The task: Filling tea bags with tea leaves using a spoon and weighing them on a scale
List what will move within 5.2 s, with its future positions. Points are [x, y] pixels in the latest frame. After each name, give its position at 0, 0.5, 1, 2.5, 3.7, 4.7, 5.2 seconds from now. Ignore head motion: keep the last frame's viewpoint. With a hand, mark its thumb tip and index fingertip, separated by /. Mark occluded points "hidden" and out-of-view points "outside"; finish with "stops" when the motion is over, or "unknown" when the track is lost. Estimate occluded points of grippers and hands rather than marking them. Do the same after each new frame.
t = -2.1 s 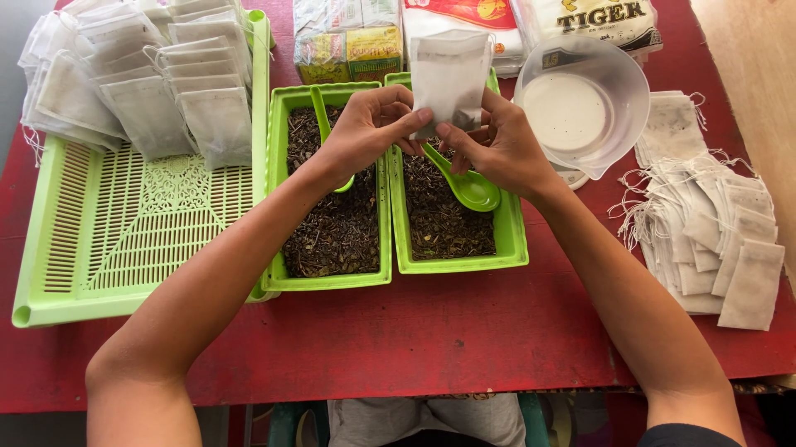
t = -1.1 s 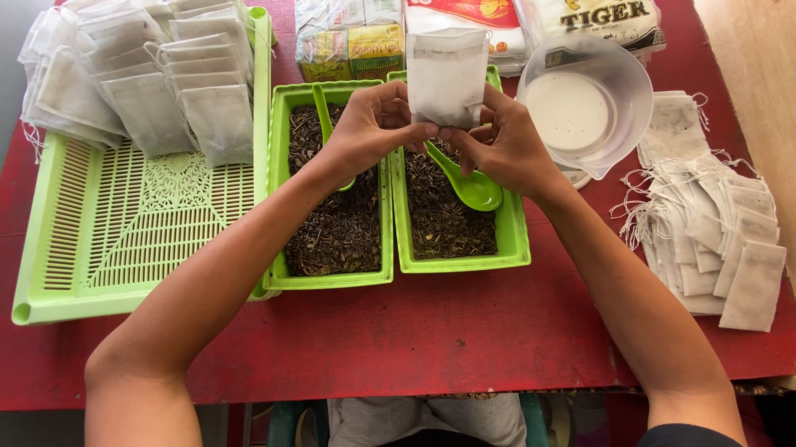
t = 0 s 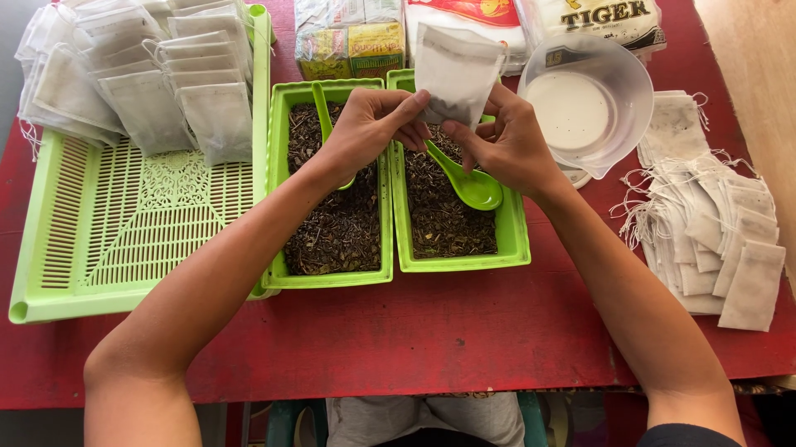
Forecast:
white drawstring tea bag: [455, 77] [450, 72] [439, 79] [465, 125] [446, 111] [429, 109] [410, 82]
green plastic spoon: [466, 181] [466, 181] [466, 181] [466, 181] [466, 181] [466, 181] [451, 168]
left hand: [425, 98]/[433, 127] [436, 123]/[433, 108] [433, 118]/[438, 103] [436, 143]/[430, 112] [435, 131]/[437, 120] [413, 91]/[413, 89] [391, 64]/[394, 63]
right hand: [443, 130]/[452, 106] [440, 136]/[448, 94] [442, 133]/[447, 112] [461, 140]/[440, 113] [442, 128]/[451, 124] [445, 134]/[459, 134] [422, 161]/[434, 133]

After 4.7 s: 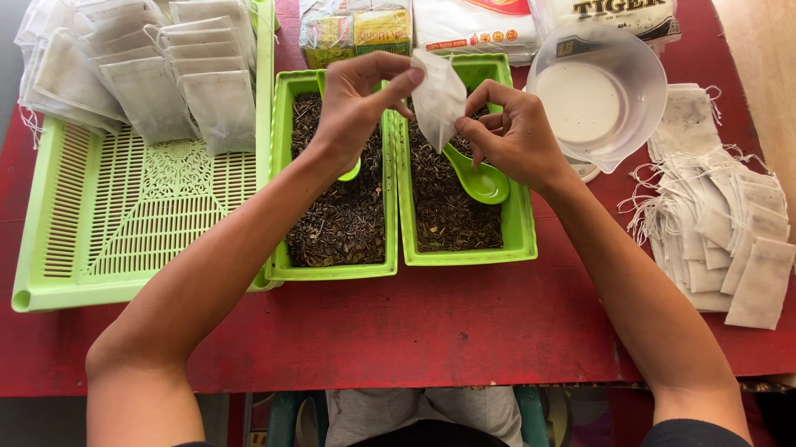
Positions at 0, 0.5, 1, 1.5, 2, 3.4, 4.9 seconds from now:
white drawstring tea bag: [438, 98] [419, 69] [412, 65] [417, 74] [432, 97] [436, 111] [441, 140]
green plastic spoon: [473, 175] [458, 159] [478, 144] [488, 79] [483, 88] [552, 55] [505, 93]
left hand: [422, 79]/[421, 77] [400, 51]/[402, 49] [385, 45]/[385, 23] [406, 64]/[397, 48] [422, 85]/[419, 69] [434, 100]/[428, 88] [455, 124]/[456, 109]
right hand: [453, 124]/[468, 125] [429, 152]/[441, 123] [462, 129]/[487, 127] [492, 76]/[493, 63] [478, 97]/[478, 94] [606, 0]/[587, 17] [529, 55]/[523, 57]

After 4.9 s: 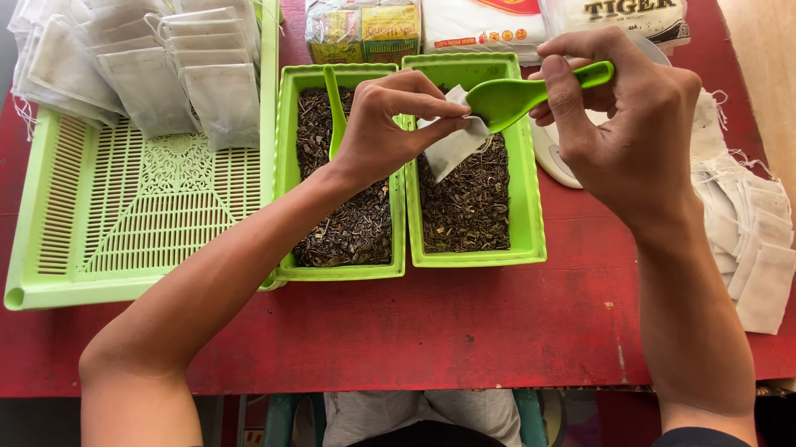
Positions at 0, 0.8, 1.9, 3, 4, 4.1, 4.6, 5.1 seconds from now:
white drawstring tea bag: [454, 140] [445, 71] [440, 86] [438, 84] [440, 89] [440, 90] [450, 102] [451, 127]
green plastic spoon: [525, 94] [540, 69] [487, 110] [514, 100] [485, 120] [491, 115] [562, 65] [520, 86]
left hand: [468, 124]/[470, 109] [424, 66]/[424, 50] [428, 76]/[427, 64] [428, 75]/[428, 64] [431, 78]/[431, 69] [430, 76]/[429, 64] [441, 91]/[436, 84] [460, 114]/[461, 103]
right hand: [550, 55]/[544, 58] [557, 40]/[558, 53] [488, 108]/[495, 92] [530, 66]/[521, 51] [493, 89]/[490, 76] [503, 81]/[499, 69] [602, 11]/[597, 39] [537, 51]/[538, 38]

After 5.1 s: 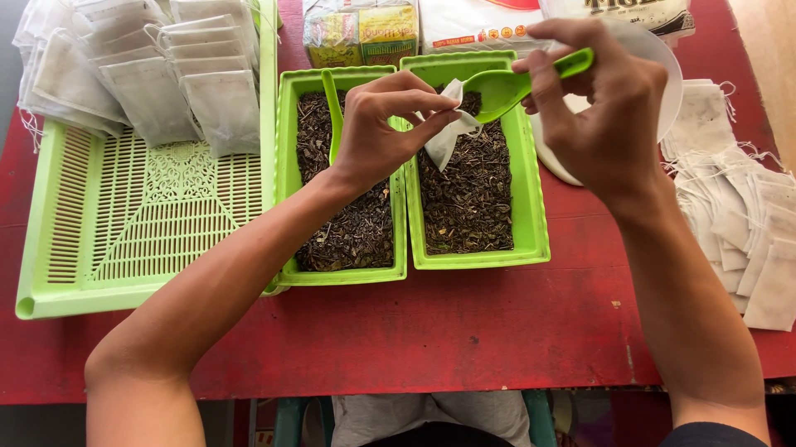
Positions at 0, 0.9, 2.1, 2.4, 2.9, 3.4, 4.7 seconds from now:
white drawstring tea bag: [448, 129] [438, 99] [425, 80] [428, 82] [426, 79] [426, 79] [431, 84]
green plastic spoon: [516, 86] [521, 122] [493, 105] [498, 107] [458, 160] [499, 106] [476, 119]
left hand: [456, 115]/[457, 104] [430, 79]/[426, 70] [411, 60]/[407, 50] [413, 61]/[412, 56] [412, 58]/[410, 49] [411, 59]/[409, 50] [416, 66]/[415, 57]
right hand: [532, 50]/[533, 37] [528, 78]/[524, 70] [493, 89]/[495, 86] [503, 85]/[495, 58] [456, 123]/[459, 120] [510, 74]/[505, 72] [492, 87]/[492, 93]

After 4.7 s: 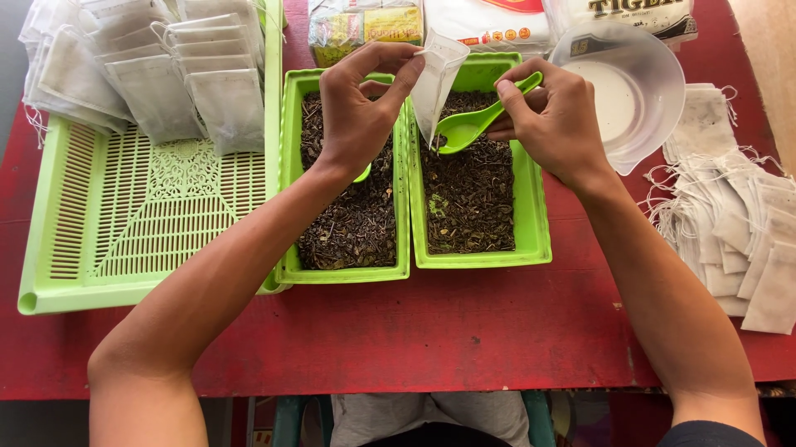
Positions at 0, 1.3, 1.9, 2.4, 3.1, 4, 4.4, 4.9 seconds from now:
white drawstring tea bag: [437, 83] [455, 119] [458, 113] [435, 79] [444, 81] [444, 86] [447, 95] [464, 114]
green plastic spoon: [480, 119] [543, 60] [541, 55] [508, 85] [505, 104] [491, 110] [555, 60] [559, 44]
left hand: [422, 65]/[422, 57] [458, 97]/[458, 89] [456, 95]/[459, 86] [424, 62]/[423, 52] [429, 69]/[428, 60] [434, 74]/[429, 68] [440, 82]/[434, 75] [456, 103]/[453, 92]
right hand: [497, 87]/[497, 93] [578, 26]/[580, 36] [571, 36]/[574, 39] [516, 71]/[521, 64] [521, 73]/[525, 74] [508, 79]/[508, 80] [592, 15]/[593, 21] outside/[605, 40]

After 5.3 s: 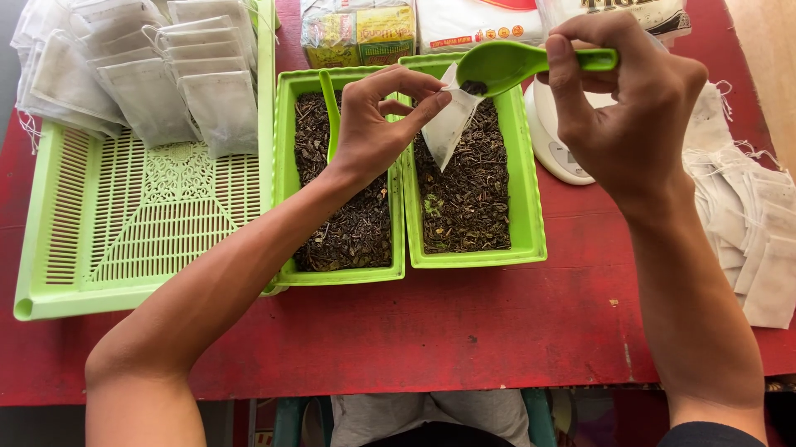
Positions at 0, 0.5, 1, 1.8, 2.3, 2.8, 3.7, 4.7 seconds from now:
white drawstring tea bag: [449, 119] [447, 104] [439, 93] [441, 93] [451, 107] [447, 119] [451, 116] [445, 103]
green plastic spoon: [526, 61] [550, 42] [505, 134] [496, 117] [562, 55] [534, 60] [530, 57] [479, 174]
left hand: [448, 99]/[444, 89] [435, 87]/[433, 76] [430, 79]/[429, 69] [432, 83]/[431, 66] [444, 96]/[441, 86] [446, 100]/[444, 89] [448, 100]/[446, 89] [424, 75]/[435, 56]
right hand: [554, 36]/[562, 42] [585, 13]/[593, 23] [511, 107]/[515, 92] [507, 88]/[507, 85] [599, 2]/[599, 23] [568, 20]/[568, 23] [559, 32]/[565, 38] [461, 137]/[458, 122]

